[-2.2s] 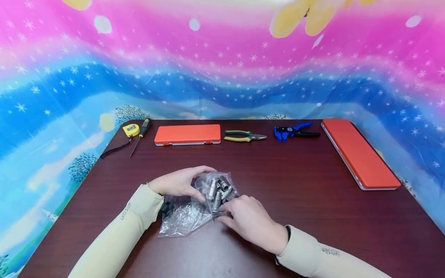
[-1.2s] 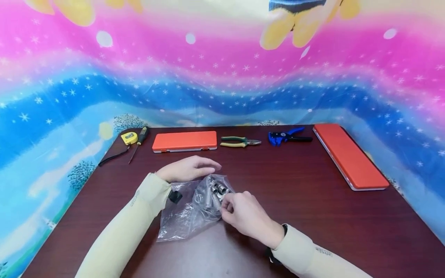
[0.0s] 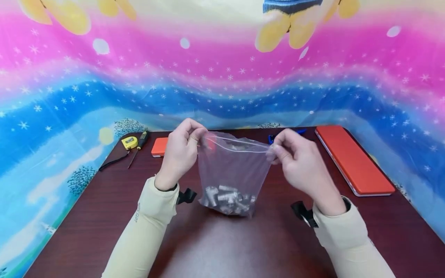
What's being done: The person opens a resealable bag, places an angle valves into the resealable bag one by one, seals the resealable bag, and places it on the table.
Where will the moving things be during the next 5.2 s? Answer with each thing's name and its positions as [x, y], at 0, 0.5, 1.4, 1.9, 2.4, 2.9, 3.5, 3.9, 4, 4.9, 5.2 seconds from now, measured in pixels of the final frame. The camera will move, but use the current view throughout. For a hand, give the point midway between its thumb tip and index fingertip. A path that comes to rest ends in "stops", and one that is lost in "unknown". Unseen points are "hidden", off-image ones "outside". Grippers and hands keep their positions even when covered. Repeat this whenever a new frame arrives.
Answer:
clear resealable bag of metal angle valves: [232, 175] [242, 169] [244, 170] [244, 164] [248, 170] [248, 170] [245, 167] [243, 171] stops
left hand: [204, 133] [212, 136] [214, 139] [208, 139] [213, 142] stops
right hand: [271, 150] [273, 137] [274, 139] [277, 137] [279, 138] [281, 140] [279, 142] [233, 139] [221, 142] [221, 146] [226, 146]

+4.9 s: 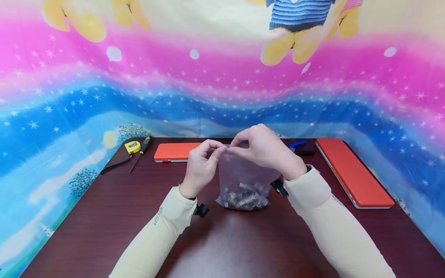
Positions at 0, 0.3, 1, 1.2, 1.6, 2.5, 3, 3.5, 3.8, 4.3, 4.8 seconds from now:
clear resealable bag of metal angle valves: [243, 178] [245, 177] [245, 178] [244, 177] [245, 177] [246, 176] [246, 176] [247, 176] [247, 175] [247, 175] [254, 185]
right hand: [226, 152] [231, 152] [236, 151] [238, 151] [243, 152] [266, 153] [277, 154] [283, 154] [283, 153] [284, 152] [299, 162]

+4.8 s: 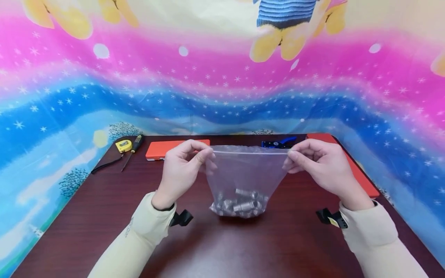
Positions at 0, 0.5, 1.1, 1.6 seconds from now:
clear resealable bag of metal angle valves: [243, 181] [240, 213] [235, 207] [234, 204]
left hand: [209, 153] [209, 167] [210, 170] unknown
right hand: [285, 157] [270, 169] [251, 170] unknown

